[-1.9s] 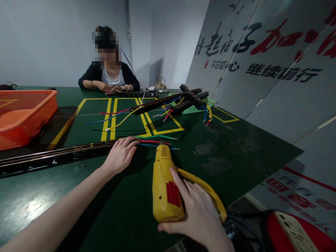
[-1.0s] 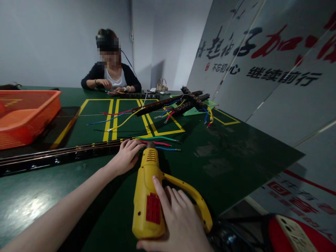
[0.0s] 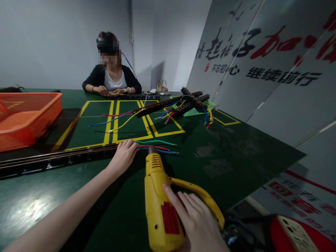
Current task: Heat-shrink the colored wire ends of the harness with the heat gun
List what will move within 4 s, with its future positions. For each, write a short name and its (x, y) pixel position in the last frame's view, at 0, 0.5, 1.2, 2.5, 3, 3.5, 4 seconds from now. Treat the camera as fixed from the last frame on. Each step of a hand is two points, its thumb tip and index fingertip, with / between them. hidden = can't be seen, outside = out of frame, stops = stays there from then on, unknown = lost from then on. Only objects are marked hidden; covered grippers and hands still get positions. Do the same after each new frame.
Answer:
yellow heat gun: (162, 204) (170, 208) (164, 200) (144, 201) (167, 198) (157, 199) (149, 199)
long black harness strip with red, green and blue wires: (68, 157) (68, 157) (82, 156) (80, 158) (75, 158) (68, 159) (60, 161)
left hand: (139, 149)/(141, 147) (152, 152)/(153, 151) (147, 131)/(145, 142) (149, 127)/(143, 138) (156, 141)/(149, 146) (131, 151)/(132, 147) (126, 152)/(130, 151)
right hand: outside/(164, 184) outside/(173, 188) outside/(167, 181) outside/(148, 182) outside/(170, 181) outside/(161, 181) outside/(152, 181)

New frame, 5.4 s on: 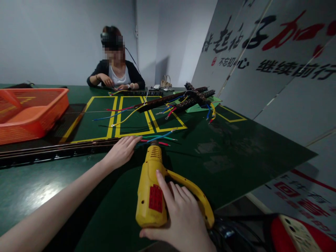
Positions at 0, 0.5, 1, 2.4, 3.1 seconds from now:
yellow heat gun: (153, 188) (191, 185) (197, 176) (146, 181) (145, 179)
long black harness strip with red, green and blue wires: (68, 150) (78, 149) stops
left hand: (133, 148)/(142, 137) (142, 148)/(158, 143) (147, 150)/(158, 146) (142, 136)/(141, 140) (141, 135)/(140, 139)
right hand: (141, 240)/(158, 170) (184, 219)/(201, 171) (184, 200)/(207, 166) (129, 228)/(150, 167) (137, 212)/(149, 166)

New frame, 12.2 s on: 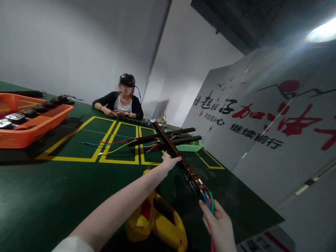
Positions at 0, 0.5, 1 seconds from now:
long black harness strip with red, green and blue wires: (177, 157) (185, 150) (192, 144)
left hand: (181, 155)/(173, 151) (194, 158)/(189, 153) (179, 154)/(178, 154)
right hand: (199, 197)/(203, 203) (190, 195)/(194, 197) (198, 157)/(199, 158)

